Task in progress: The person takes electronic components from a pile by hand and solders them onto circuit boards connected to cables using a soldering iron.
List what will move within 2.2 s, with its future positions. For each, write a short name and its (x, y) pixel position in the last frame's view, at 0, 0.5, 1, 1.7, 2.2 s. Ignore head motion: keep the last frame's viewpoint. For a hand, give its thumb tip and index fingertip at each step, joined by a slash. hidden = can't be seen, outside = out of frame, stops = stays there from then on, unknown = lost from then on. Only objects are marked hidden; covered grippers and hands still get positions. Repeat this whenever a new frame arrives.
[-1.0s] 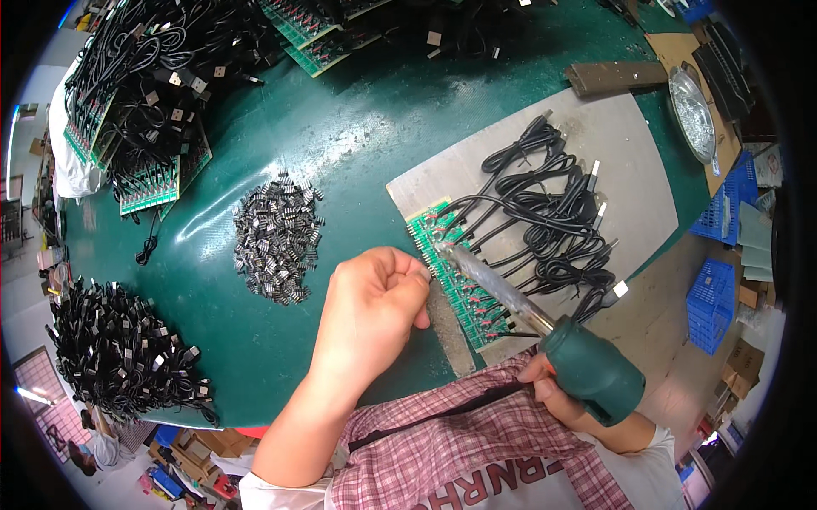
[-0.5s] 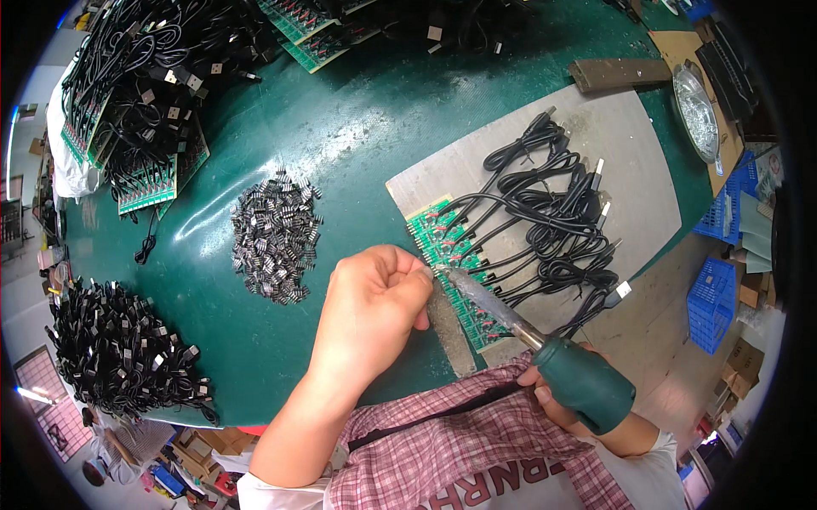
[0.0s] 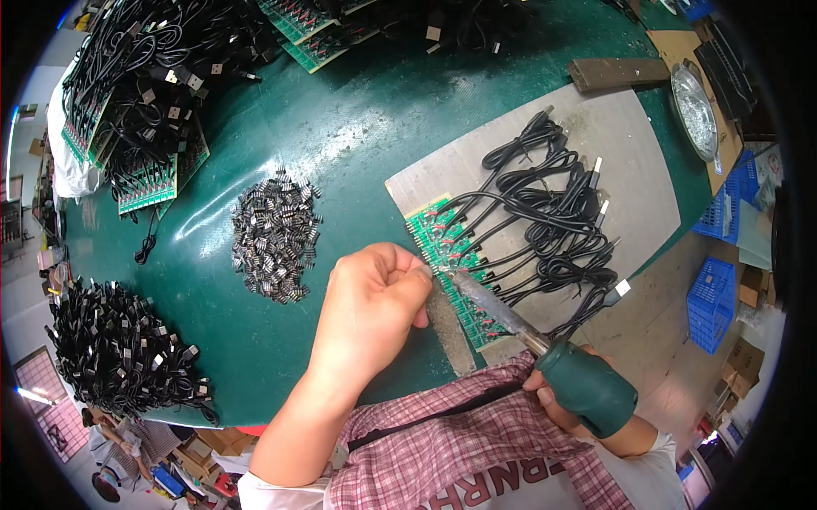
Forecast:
soldering iron with green handle: (559, 358) (553, 361) (565, 357) (711, 283) (568, 357)
right hand: (541, 382)/(538, 380) (538, 383)/(536, 384) (544, 382)/(545, 376) (665, 312)/(662, 292) (552, 382)/(548, 378)

